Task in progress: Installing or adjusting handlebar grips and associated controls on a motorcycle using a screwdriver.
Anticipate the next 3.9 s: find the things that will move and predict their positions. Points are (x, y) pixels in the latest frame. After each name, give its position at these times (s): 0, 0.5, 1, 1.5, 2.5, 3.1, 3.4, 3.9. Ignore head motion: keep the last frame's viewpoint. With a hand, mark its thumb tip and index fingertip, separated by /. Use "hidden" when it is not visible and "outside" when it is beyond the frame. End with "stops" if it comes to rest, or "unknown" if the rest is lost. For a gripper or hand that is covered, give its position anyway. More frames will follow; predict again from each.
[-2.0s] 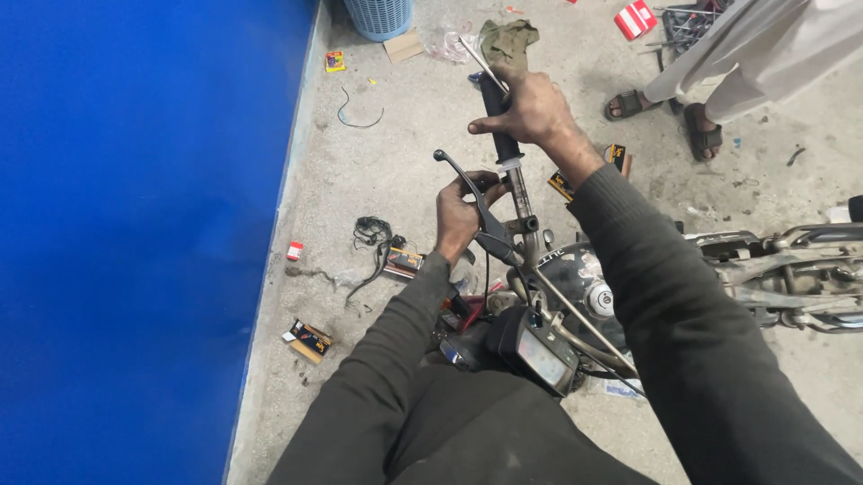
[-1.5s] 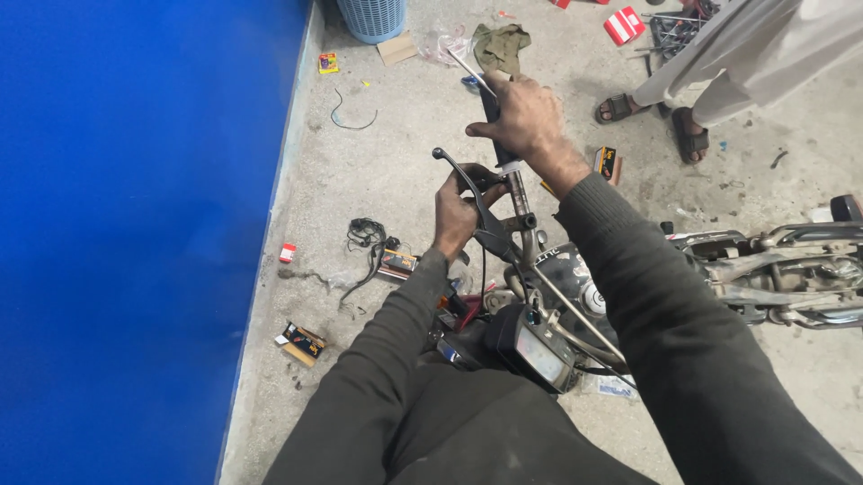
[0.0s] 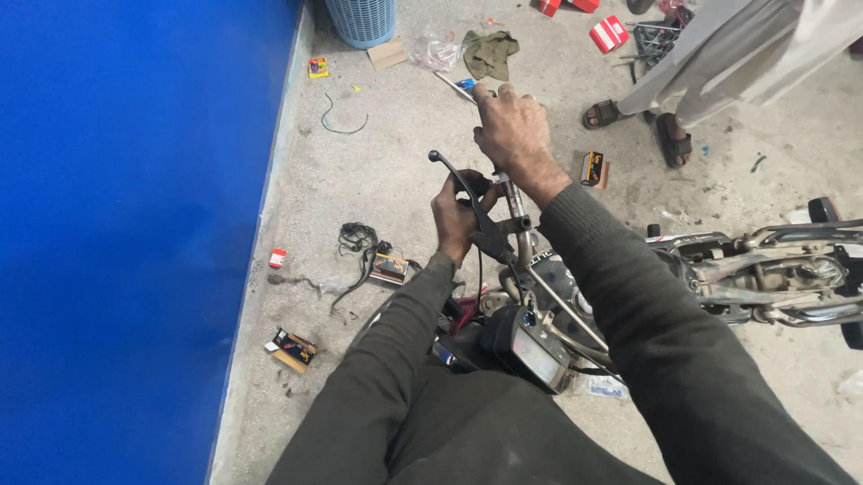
screwdriver with black and yellow handle: (471, 98) (467, 100) (500, 103) (510, 115) (618, 218) (636, 285) (619, 237) (556, 183)
black lower throttle housing with cable: (485, 186) (486, 187) (491, 191) (492, 191) (499, 193) stops
black upper throttle housing cap: hidden hidden hidden hidden hidden (622, 297) (593, 239) (536, 178)
left hand: (498, 188)/(480, 178) (499, 187)/(487, 181) (490, 188)/(491, 184) (489, 186)/(495, 185) (490, 182)/(499, 179) (508, 186)/(512, 180) (494, 176)/(499, 177) (497, 177)/(501, 174)
right hand: (482, 127)/(479, 91) (491, 115)/(480, 90) (472, 129)/(487, 83) (480, 123)/(484, 90) (595, 223)/(596, 218) (612, 296)/(627, 291) (590, 248)/(599, 237) (534, 183)/(534, 163)

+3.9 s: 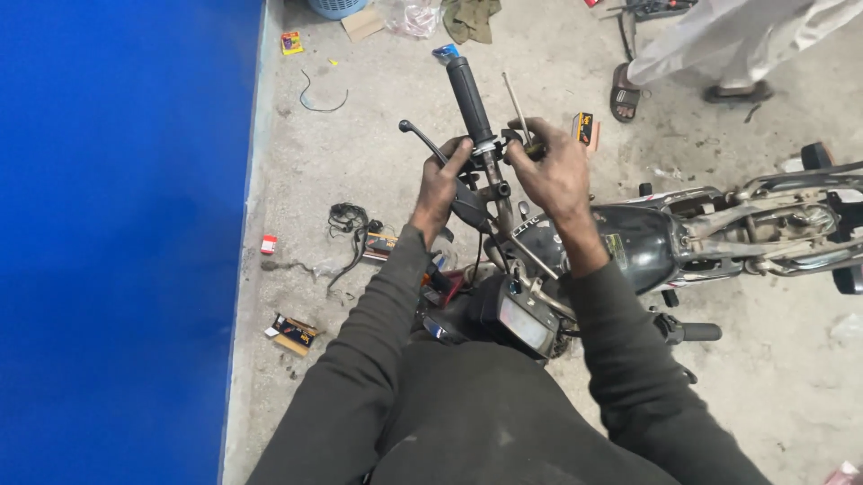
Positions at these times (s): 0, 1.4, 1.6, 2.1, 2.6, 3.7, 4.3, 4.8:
screwdriver with black and yellow handle: (530, 143) (509, 156) (509, 156) (570, 173) (588, 155) (540, 135) (538, 144) (535, 136)
black upper throttle housing cap: (510, 139) (492, 150) (494, 152) (496, 150) (498, 161) hidden hidden hidden
left hand: (469, 141)/(474, 138) (471, 137)/(478, 140) (484, 147)/(478, 139) (494, 146)/(481, 134) (497, 156)/(487, 146) (497, 158)/(490, 146) stops
right hand: (507, 144)/(506, 124) (475, 164)/(510, 149) (477, 172)/(505, 153) (561, 184)/(577, 176) (597, 153)/(635, 116) (505, 157)/(499, 131) (506, 162)/(495, 155) (503, 157)/(496, 150)

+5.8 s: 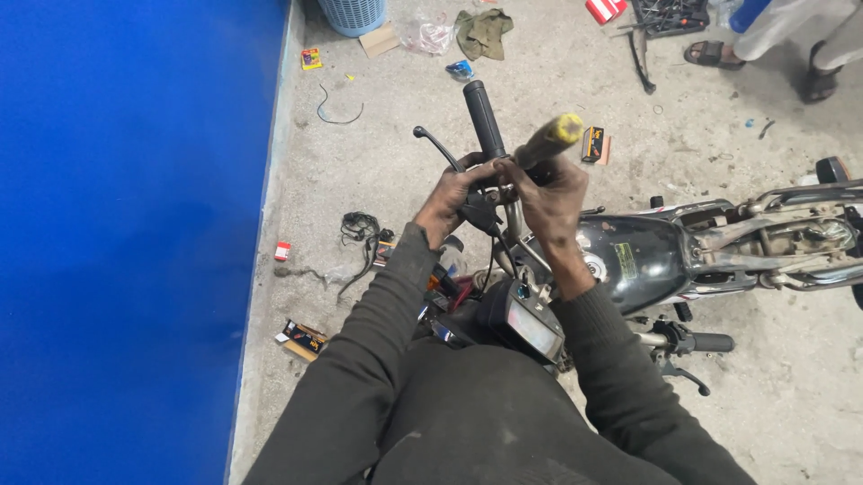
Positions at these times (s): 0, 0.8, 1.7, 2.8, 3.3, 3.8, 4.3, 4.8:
screwdriver with black and yellow handle: (539, 145) (542, 138) (539, 140) (569, 137) (566, 141) (563, 132) (571, 144) (564, 151)
right hand: (505, 160)/(512, 157) (505, 162)/(505, 156) (508, 163)/(501, 163) (533, 160)/(524, 153) (534, 157)/(527, 149) (532, 158)/(525, 149) (536, 162)/(528, 157) (528, 164)/(531, 161)

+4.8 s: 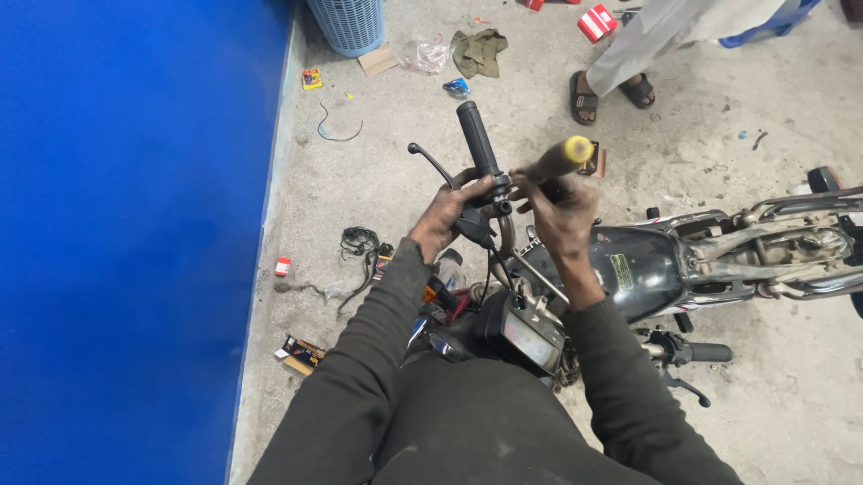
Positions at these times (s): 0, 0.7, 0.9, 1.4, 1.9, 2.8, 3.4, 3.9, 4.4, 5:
screwdriver with black and yellow handle: (553, 163) (562, 148) (563, 151) (556, 152) (563, 153) (572, 159) (564, 162) (550, 181) (548, 173) (547, 182)
left hand: (488, 187)/(481, 178) (494, 184)/(489, 176) (491, 184)/(486, 176) (492, 185)/(487, 175) (446, 169)/(441, 177) (503, 179)/(492, 176) (497, 180)/(500, 179) (492, 181)/(497, 178) (492, 179)/(497, 179) (495, 204)/(496, 184)
right hand: (518, 176)/(521, 173) (526, 172)/(518, 166) (523, 169)/(526, 171) (519, 166)/(526, 172) (510, 169)/(551, 129) (558, 155)/(607, 152) (554, 175)/(573, 143) (580, 180)/(545, 181) (545, 186)/(554, 178) (542, 196)/(546, 180)

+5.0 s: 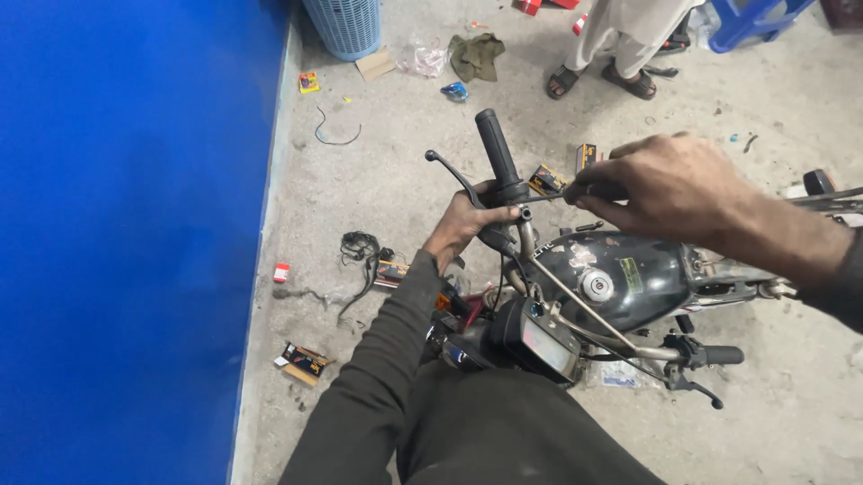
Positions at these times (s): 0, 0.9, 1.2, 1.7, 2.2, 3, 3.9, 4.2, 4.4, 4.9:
screwdriver with black and yellow handle: (580, 191) (552, 180) (538, 181) (539, 183) (547, 193) (555, 189) (542, 188) (559, 188) (555, 188) (562, 192)
metal motorcycle handlebar: (529, 257) (526, 258) (526, 254) (528, 256) (525, 257) (523, 254) (518, 248) stops
left hand: (519, 213)/(517, 192) (524, 211)/(513, 187) (527, 212)/(514, 185) (527, 213)/(517, 187) (525, 212)/(515, 188) (515, 206)/(516, 188) (514, 202)/(513, 185) stops
right hand: (577, 206)/(577, 189) (560, 179)/(556, 178) (581, 188)/(553, 180) (567, 192)/(548, 185) (586, 199)/(572, 202) (580, 212)/(536, 170) (537, 192)/(546, 193) (563, 216)/(553, 163) (589, 192)/(556, 202) (605, 191)/(545, 201)

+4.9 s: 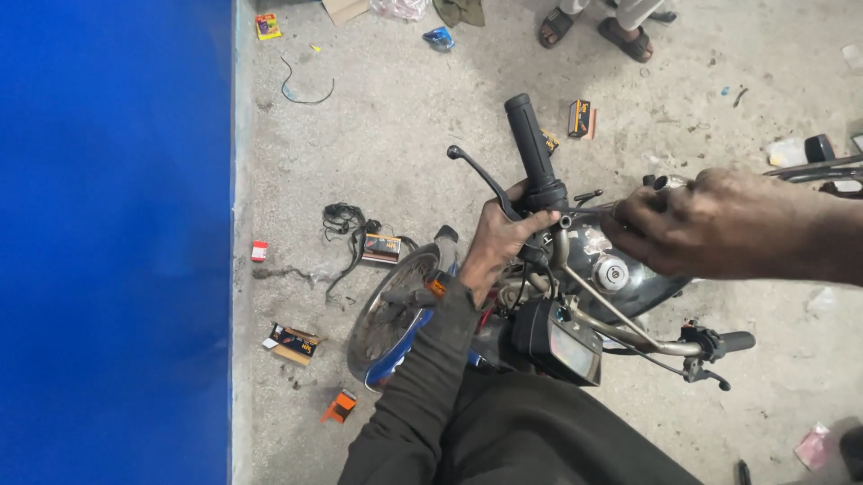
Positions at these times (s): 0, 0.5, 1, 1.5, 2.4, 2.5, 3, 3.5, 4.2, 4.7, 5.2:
screwdriver with black and yellow handle: (620, 207) (607, 211) (644, 272) (584, 323) (465, 339) (468, 338) (471, 312) (512, 296) (549, 365) (540, 368) (556, 383)
left hand: (558, 211)/(552, 187) (558, 215)/(551, 190) (567, 279)/(540, 270) (555, 270)/(519, 265) (458, 291)/(477, 309) (458, 292)/(477, 306) (474, 269)/(487, 284) (488, 264)/(504, 270) (531, 227)/(536, 216) (528, 224)/(530, 209) (527, 235)/(523, 213)
right hand: (672, 208)/(599, 218) (606, 229)/(615, 227) (625, 290)/(633, 250) (587, 336)/(581, 299) (555, 157)/(545, 164) (514, 172)/(560, 142) (542, 157)/(537, 152) (537, 304)/(545, 293) (540, 386)/(546, 355) (536, 389)/(542, 362) (547, 405)/(552, 380)

